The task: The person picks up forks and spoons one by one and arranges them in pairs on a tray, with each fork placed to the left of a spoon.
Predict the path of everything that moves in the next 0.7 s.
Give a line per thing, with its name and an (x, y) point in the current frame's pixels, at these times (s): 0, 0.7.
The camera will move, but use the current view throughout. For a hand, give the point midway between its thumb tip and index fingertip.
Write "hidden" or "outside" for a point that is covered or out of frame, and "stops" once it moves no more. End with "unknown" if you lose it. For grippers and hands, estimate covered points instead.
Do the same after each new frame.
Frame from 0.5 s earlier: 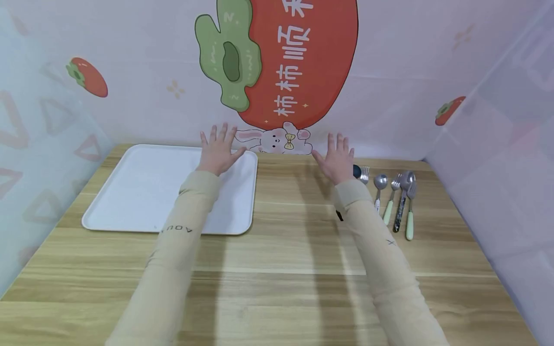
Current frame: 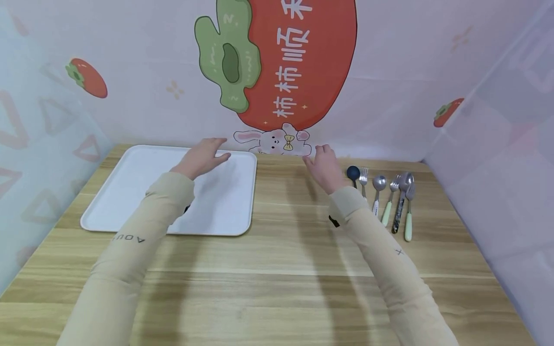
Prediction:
left hand: (222, 147) (174, 142)
right hand: (307, 152) (288, 162)

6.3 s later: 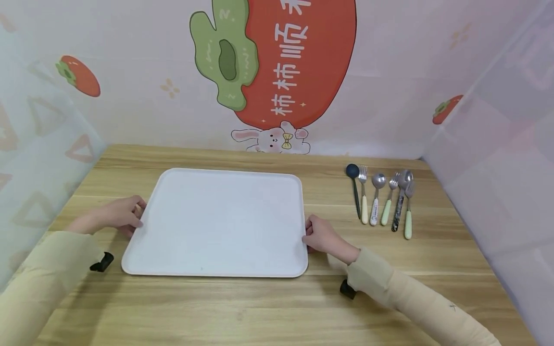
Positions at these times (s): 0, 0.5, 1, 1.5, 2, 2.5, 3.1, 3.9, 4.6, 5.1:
white rectangular tray: (223, 220) (235, 224) (247, 229) stops
fork with cream handle: (364, 194) (364, 194) (364, 194) (364, 194) (364, 194) (364, 194) (364, 194) (362, 194) (349, 200) (312, 204)
left hand: (137, 220) (149, 225) (161, 232) stops
right hand: (301, 237) (314, 240) (326, 246) (328, 246) (340, 223) (358, 204) (363, 199) (363, 201) (348, 205) (309, 204)

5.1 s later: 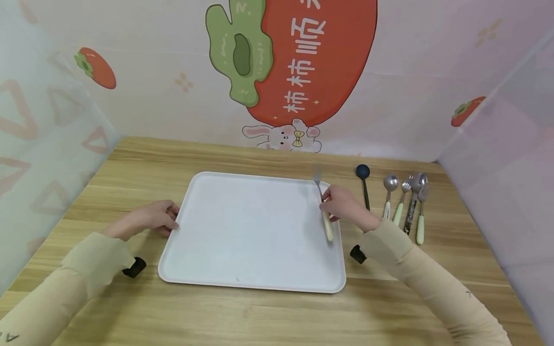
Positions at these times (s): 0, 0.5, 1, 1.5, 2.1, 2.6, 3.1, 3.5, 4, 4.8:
fork with cream handle: (323, 205) (288, 205) (254, 211) (226, 214) (205, 214) (201, 216) stops
right hand: (319, 204) (282, 208) (248, 214) (219, 218) (196, 225) (193, 226) (193, 224) (192, 225) (209, 237) (257, 234)

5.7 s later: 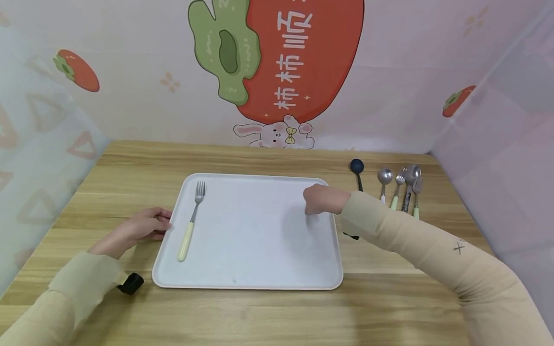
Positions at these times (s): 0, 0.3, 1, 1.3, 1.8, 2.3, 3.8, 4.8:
black long-handled spoon: (360, 185) (360, 185) (360, 185) (359, 187) (360, 187) (358, 189) (317, 202) (278, 211)
right hand: (307, 209) (322, 202) (348, 188) (353, 185) (354, 182) (355, 185) (310, 196) (270, 208)

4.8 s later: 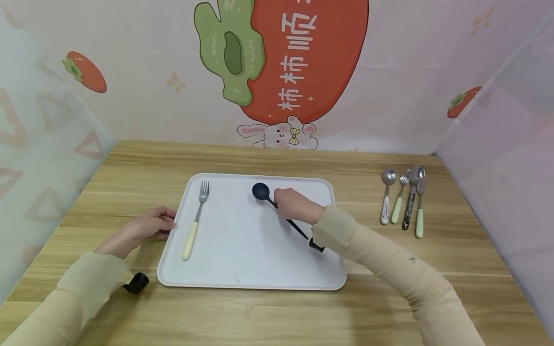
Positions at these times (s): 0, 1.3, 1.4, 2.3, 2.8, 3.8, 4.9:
black long-handled spoon: (282, 211) (236, 217) (234, 217) (216, 219) stops
right hand: (274, 208) (230, 216) (227, 216) (212, 222) (208, 219) (208, 221) (211, 223)

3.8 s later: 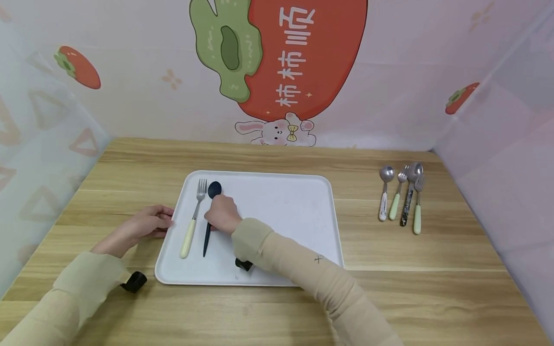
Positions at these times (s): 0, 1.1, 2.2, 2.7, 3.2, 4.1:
right hand: (206, 219) (209, 221) (230, 226) (246, 222) (280, 223) (330, 212)

